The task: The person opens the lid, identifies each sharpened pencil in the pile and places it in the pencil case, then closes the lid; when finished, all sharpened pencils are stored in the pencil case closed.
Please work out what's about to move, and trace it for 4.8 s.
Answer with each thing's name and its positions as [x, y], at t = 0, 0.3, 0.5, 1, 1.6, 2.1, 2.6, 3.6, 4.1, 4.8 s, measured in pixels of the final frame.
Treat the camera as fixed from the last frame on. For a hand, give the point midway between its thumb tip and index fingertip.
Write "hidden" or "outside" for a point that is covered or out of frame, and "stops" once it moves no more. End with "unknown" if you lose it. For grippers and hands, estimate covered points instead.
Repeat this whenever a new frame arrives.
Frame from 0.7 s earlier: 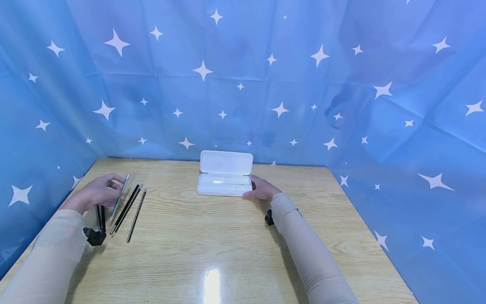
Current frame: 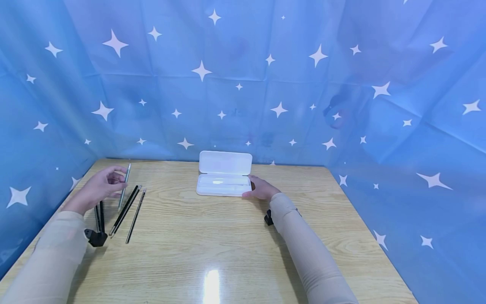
teal pencil: [125, 187] [126, 182] [126, 180] [126, 180] [131, 177] [138, 173] [145, 170] [160, 169] [169, 168] [180, 168]
left hand: [134, 178] [134, 175] [132, 174] [133, 173] [137, 169] [144, 167] [151, 165] [166, 163] [175, 162] [186, 161]

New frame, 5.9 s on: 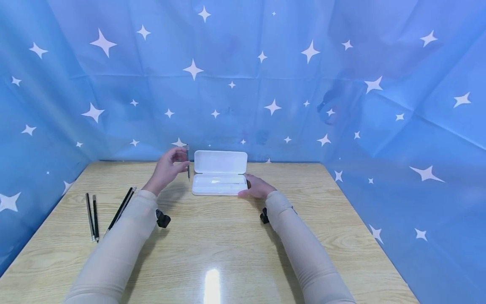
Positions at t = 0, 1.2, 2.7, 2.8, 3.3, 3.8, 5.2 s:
teal pencil: [188, 162] [204, 168] [214, 181] stops
left hand: [194, 157] [211, 166] [211, 177] [207, 176] [191, 176] [173, 177] [134, 185]

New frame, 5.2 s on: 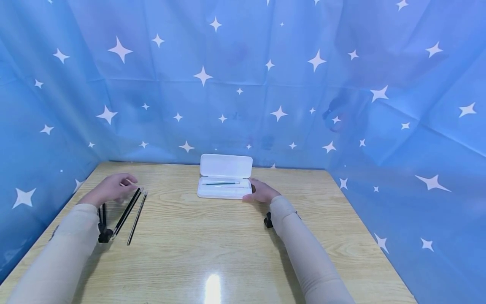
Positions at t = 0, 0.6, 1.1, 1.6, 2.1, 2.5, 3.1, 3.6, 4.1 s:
left hand: [142, 185] [139, 201] [137, 202] [134, 203] [139, 195] [142, 201] stops

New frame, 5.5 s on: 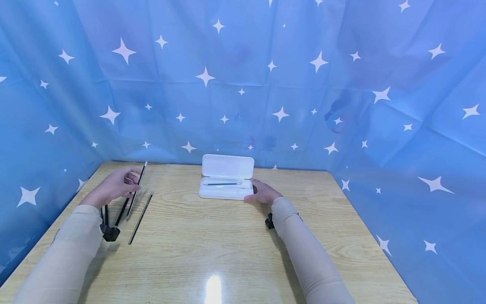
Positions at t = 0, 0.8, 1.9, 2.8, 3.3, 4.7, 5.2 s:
black pencil: [137, 190] [141, 178] [152, 170] [168, 166] [177, 164] [203, 163] [206, 168]
left hand: [147, 181] [148, 170] [158, 163] [173, 160] [183, 158] [210, 159] [214, 164]

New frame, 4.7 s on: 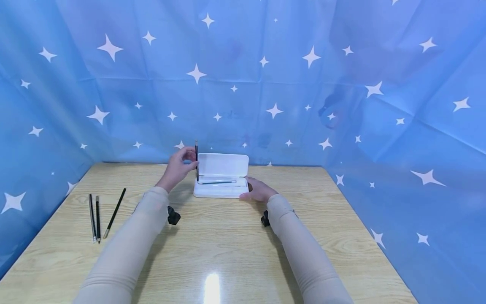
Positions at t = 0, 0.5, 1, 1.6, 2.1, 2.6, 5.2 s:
black pencil: [197, 162] [200, 167] [212, 170] [219, 180] stops
left hand: [203, 158] [207, 163] [210, 167] [195, 166] [177, 166] [155, 168] unknown

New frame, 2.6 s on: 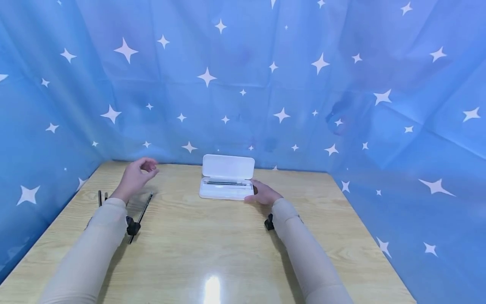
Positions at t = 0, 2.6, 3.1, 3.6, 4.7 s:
black pencil: [106, 197] hidden [122, 211] hidden [123, 200]

